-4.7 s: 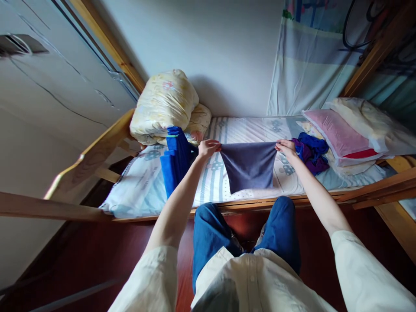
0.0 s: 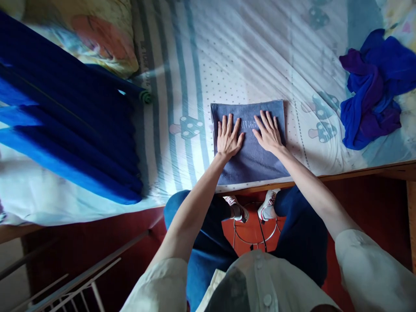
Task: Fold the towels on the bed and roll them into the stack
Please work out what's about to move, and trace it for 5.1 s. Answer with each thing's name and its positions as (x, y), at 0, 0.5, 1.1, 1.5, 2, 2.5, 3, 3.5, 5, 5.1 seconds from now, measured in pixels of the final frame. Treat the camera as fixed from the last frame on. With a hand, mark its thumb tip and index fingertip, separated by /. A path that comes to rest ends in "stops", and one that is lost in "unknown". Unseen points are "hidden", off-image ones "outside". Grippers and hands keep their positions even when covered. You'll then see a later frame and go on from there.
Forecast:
left hand: (242, 132)/(236, 116) (251, 164)/(247, 148) (231, 151)/(222, 135) (225, 115)/(216, 103) (232, 177)/(223, 163) (225, 188)/(222, 177) (220, 182)/(220, 177) unknown
right hand: (255, 129)/(256, 113) (251, 162)/(250, 146) (270, 153)/(272, 139) (268, 114)/(273, 100) (278, 170)/(277, 157) (286, 184)/(280, 176) (287, 171)/(286, 171) (284, 168)/(287, 172) (288, 176)/(292, 179) (290, 174)/(290, 174)

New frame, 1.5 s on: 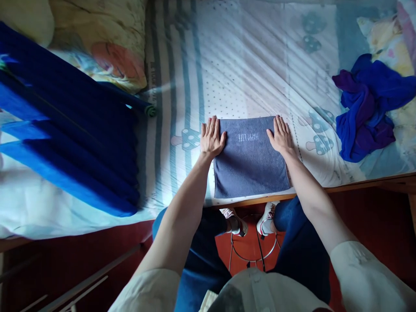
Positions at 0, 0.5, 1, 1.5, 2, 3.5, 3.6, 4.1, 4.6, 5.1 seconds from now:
left hand: (226, 130)/(218, 119) (231, 190)/(223, 176) (223, 202)/(221, 190) (219, 195)/(219, 189) unknown
right hand: (267, 129)/(272, 116) (277, 183)/(276, 169) (285, 197)/(280, 189) (287, 184)/(286, 184) (283, 181)/(287, 185) (287, 189)/(291, 193) (289, 187)/(290, 187) (276, 143)/(278, 131) (271, 131)/(274, 121) (278, 183)/(279, 171)

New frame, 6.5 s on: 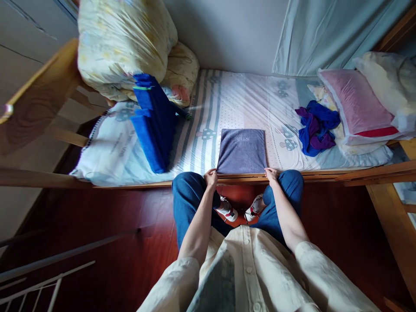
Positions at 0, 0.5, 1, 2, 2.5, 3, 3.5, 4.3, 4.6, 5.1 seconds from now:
left hand: (216, 171)/(218, 169) (217, 171)/(218, 167) (218, 163)/(218, 162) (217, 165)/(217, 168) (217, 165)/(217, 168) (216, 164)/(217, 167) (216, 163)/(216, 166) (221, 164)/(222, 159) (222, 174)/(225, 164) (223, 169)/(227, 163)
right hand: (265, 168)/(264, 169) (262, 169)/(262, 167) (263, 163)/(264, 163) (263, 163)/(264, 166) (262, 163)/(263, 164) (263, 162)/(263, 163) (264, 162)/(264, 164) (261, 161)/(258, 158) (259, 170)/(255, 163) (260, 167)/(257, 163)

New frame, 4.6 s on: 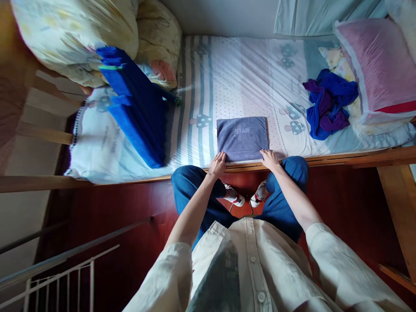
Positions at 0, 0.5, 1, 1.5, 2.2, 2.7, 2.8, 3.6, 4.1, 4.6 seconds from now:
left hand: (223, 164)/(226, 153) (224, 159)/(228, 152) (218, 165)/(224, 161) (221, 152)/(220, 153) (219, 157)/(217, 160) (219, 157)/(218, 160) (219, 157)/(218, 160) (219, 158)/(217, 155) (226, 163)/(226, 153) (222, 161)/(227, 152)
right hand: (262, 158)/(258, 151) (264, 155)/(260, 151) (267, 159)/(263, 156) (263, 147)/(267, 150) (265, 147)/(272, 155) (265, 149)/(272, 155) (265, 150)/(272, 155) (268, 151)/(268, 150) (261, 156)/(260, 151) (266, 156)/(260, 150)

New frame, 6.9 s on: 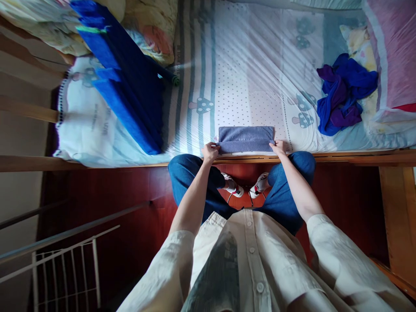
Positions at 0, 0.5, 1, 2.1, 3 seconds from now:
left hand: (219, 147)/(218, 146) (216, 151)/(218, 141) (229, 151)/(230, 136) (230, 150)/(232, 140) (219, 151)/(222, 141)
right hand: (270, 145)/(273, 147) (273, 144)/(270, 137) (267, 151)/(262, 140) (270, 151)/(262, 140) (270, 147)/(266, 140)

